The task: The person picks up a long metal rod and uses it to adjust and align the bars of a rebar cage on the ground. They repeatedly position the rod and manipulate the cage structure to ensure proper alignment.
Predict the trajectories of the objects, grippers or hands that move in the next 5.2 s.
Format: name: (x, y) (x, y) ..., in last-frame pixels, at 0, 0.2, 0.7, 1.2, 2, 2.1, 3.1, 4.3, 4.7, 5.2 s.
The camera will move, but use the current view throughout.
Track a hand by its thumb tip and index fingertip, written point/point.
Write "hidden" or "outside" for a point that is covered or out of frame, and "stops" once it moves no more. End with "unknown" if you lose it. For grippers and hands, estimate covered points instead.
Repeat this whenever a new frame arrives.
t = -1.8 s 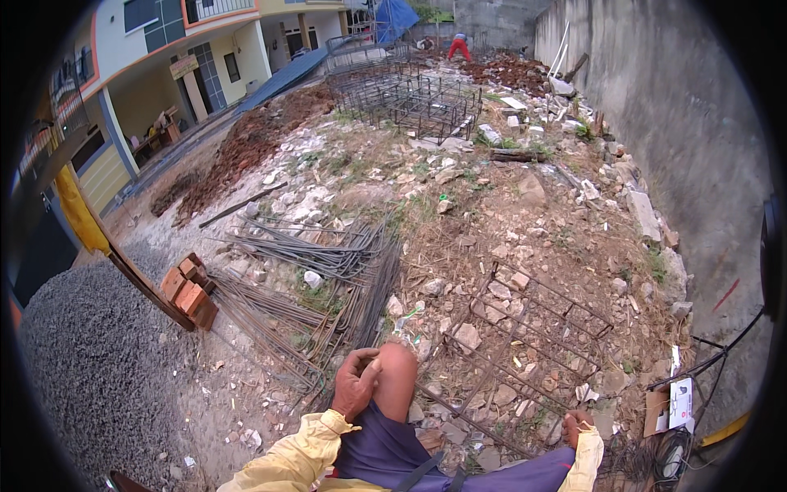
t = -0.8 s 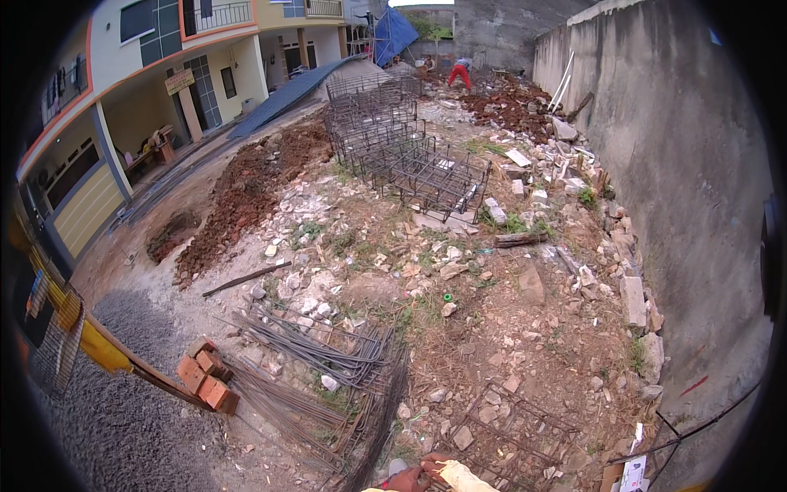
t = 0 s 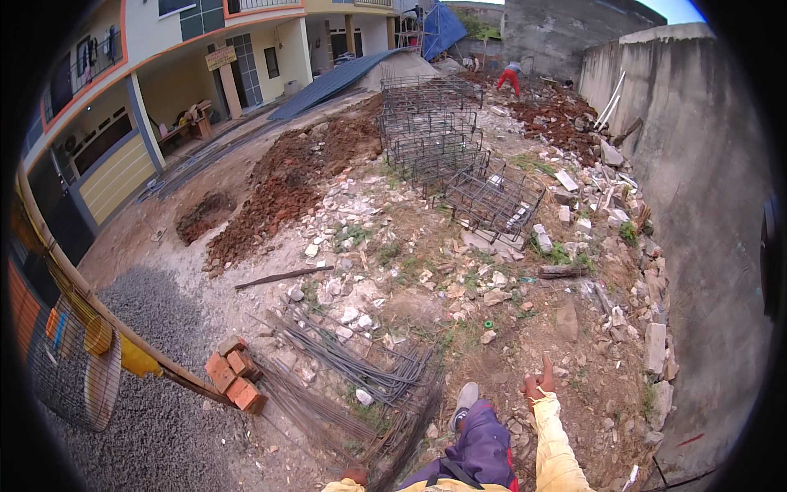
left hand: (364, 481)/(364, 475) (409, 443)/(408, 445) (378, 363)/(382, 367) (378, 328)/(378, 336) (358, 249)/(360, 257) (359, 232)/(359, 240) (351, 193)/(348, 197) (375, 185)/(375, 195) (479, 228)/(479, 230) (486, 225)/(489, 228)
right hand: (528, 378)/(545, 357) (504, 335)/(518, 312) (463, 264)/(468, 247) (433, 224)/(439, 217) (404, 172)/(411, 167) (394, 159)/(400, 155) (387, 136)/(391, 133) (374, 81)/(366, 88) (413, 64)/(414, 65) (426, 94)/(433, 101)

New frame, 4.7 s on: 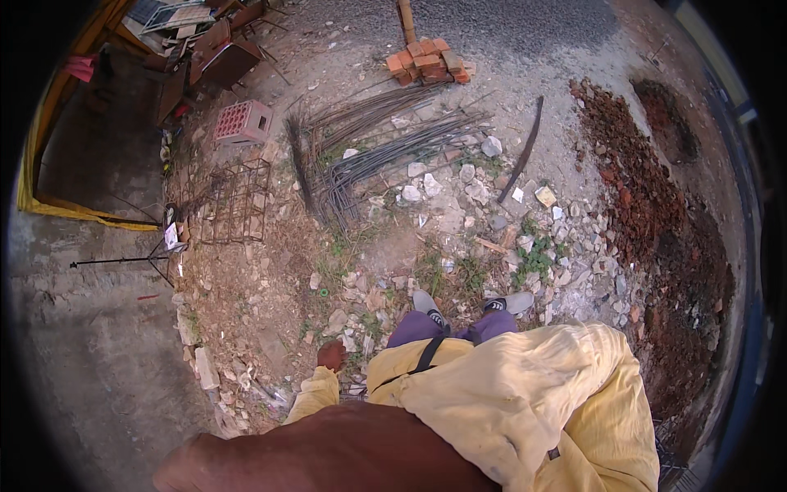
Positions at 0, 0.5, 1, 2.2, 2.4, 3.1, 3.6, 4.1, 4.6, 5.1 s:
left hand: (338, 340)/(340, 340) (363, 369)/(360, 369) (267, 292)/(271, 294) (182, 210)/(185, 213) (208, 214)/(211, 216) (217, 108)/(220, 110) (246, 108)/(247, 109) (255, 107)/(255, 104) (261, 106)/(260, 106) (268, 105)/(265, 105)
right hand: outside (177, 301)/(162, 272) (402, 198)/(409, 199) (281, 173)/(282, 178) (290, 170)/(284, 172) (273, 146)/(278, 150) (257, 182)/(257, 185) (307, 129)/(310, 131) (308, 119)/(309, 122) (304, 113)/(305, 116)

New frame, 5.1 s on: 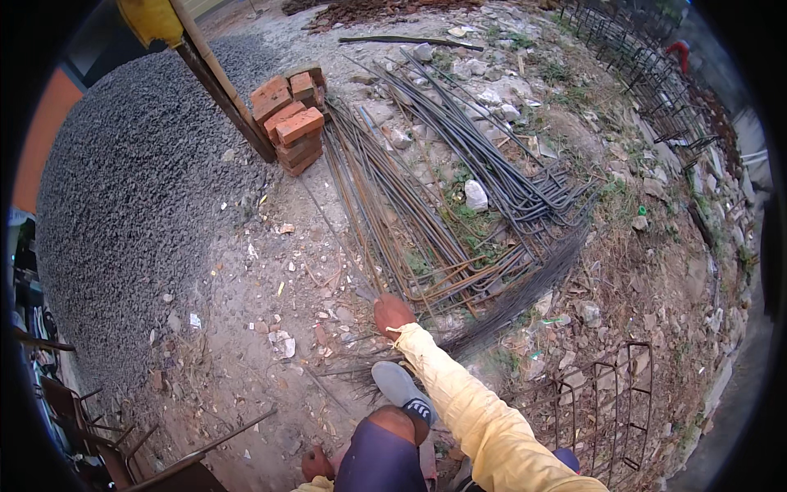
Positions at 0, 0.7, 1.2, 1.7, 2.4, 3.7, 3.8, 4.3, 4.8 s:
long L-shaped rebar rod: (332, 231) (342, 239) (310, 288) (246, 360) (195, 228) hidden hidden hidden hidden
left hand: (317, 445)/(315, 455) (328, 434)/(327, 445) (329, 440)/(332, 450) (274, 387)/(290, 366) (275, 471)/(294, 432) (578, 433)/(585, 401) (553, 427)/(557, 400) (545, 435)/(547, 414) (539, 446)/(540, 423)
right hand: (376, 300)/(380, 305) (375, 308)/(379, 308) (358, 324)/(368, 322) (390, 398)/(399, 389) (488, 435)/(500, 410) unknown

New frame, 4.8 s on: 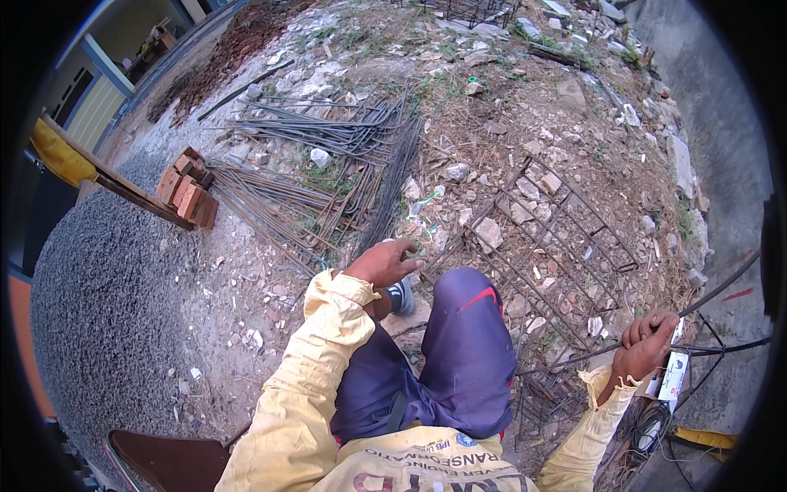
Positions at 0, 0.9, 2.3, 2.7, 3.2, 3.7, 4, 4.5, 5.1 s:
long L-shaped rebar rod: (639, 338) (652, 313) (668, 332) (653, 292) (652, 295) (651, 324) (625, 293) (604, 285) (577, 261)
left hand: (420, 264)/(414, 249) (439, 273)/(437, 255) (488, 283)/(484, 266) (495, 285)/(489, 267) (501, 287)/(496, 271) (546, 317)/(553, 291) (559, 337)/(569, 320) (583, 286)/(581, 283) (584, 303)/(583, 304)
right hand: (679, 316)/(656, 322) (648, 288)/(621, 301) (673, 307)/(645, 320) (643, 272)/(626, 292) (641, 273)/(622, 297) (664, 302)/(642, 306) (636, 287)/(621, 296) (610, 320)/(625, 312) (533, 411)/(532, 417)

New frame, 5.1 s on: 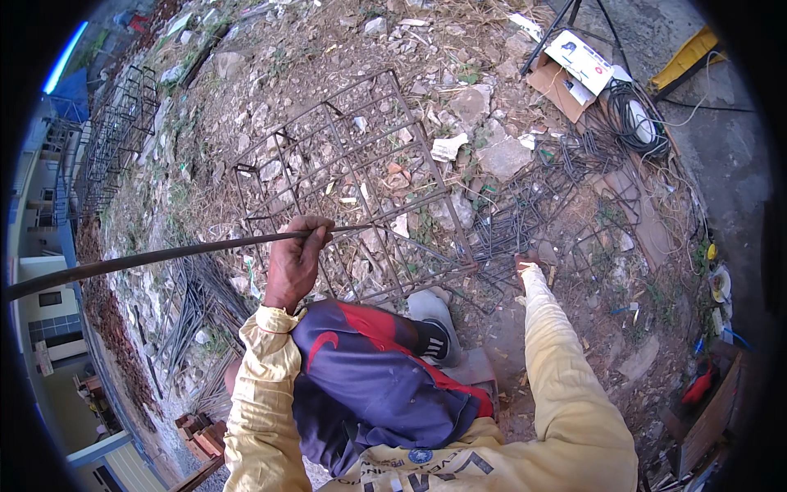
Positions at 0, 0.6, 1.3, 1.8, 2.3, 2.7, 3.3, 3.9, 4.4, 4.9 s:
long L-shaped rebar rod: (252, 241) (257, 237) (270, 200) (245, 223) (155, 187) (228, 163) (285, 176) (256, 136) (252, 114) (290, 162)
rectangular rebar stirrup: hidden hidden hidden hidden hidden hidden hidden (507, 56) hidden (332, 222)
left hand: (317, 231)/(323, 227) (318, 233)/(322, 227) (300, 222)/(301, 215) (250, 235)/(252, 228) (146, 168)/(149, 161) (226, 156)/(233, 150) (313, 198)/(315, 191) (289, 171)/(286, 163) (295, 177)/(292, 164) (276, 194)/(293, 180)
right hand: (510, 253)/(519, 254) (521, 253)/(523, 251) (544, 289)/(544, 284) (540, 292)/(540, 287) (541, 304)/(541, 298) (543, 308)/(546, 303) (547, 311)/(548, 307) (578, 161)/(560, 143) unknown

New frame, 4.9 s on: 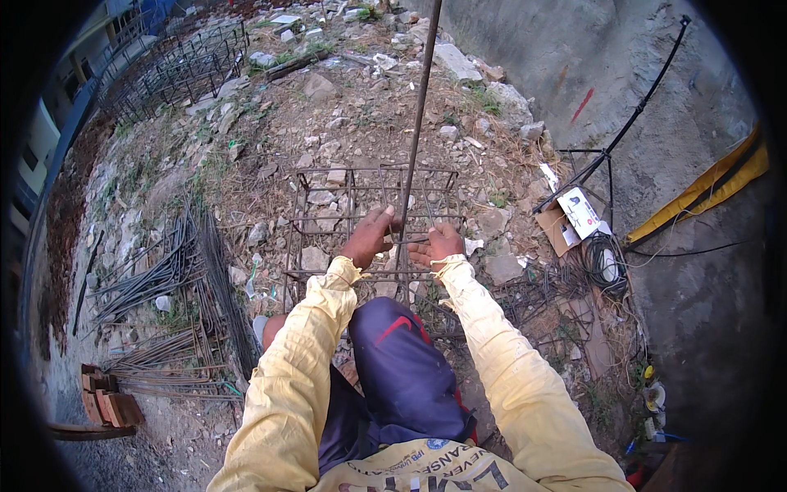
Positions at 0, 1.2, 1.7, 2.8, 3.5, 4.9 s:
long L-shaped rebar rod: (407, 197) (394, 176) (422, 187) (429, 187) (425, 192) (416, 202)
left hand: (389, 211)/(396, 210) (367, 257)/(369, 255) (368, 264)/(361, 252) (383, 276)/(379, 257) (392, 279)/(391, 272) (391, 277)/(390, 276)
right hand: (432, 227)/(430, 224) (380, 147)/(381, 183) (418, 157)/(412, 190) (418, 160)/(412, 189) (419, 163)/(415, 192) (398, 175)/(399, 205)

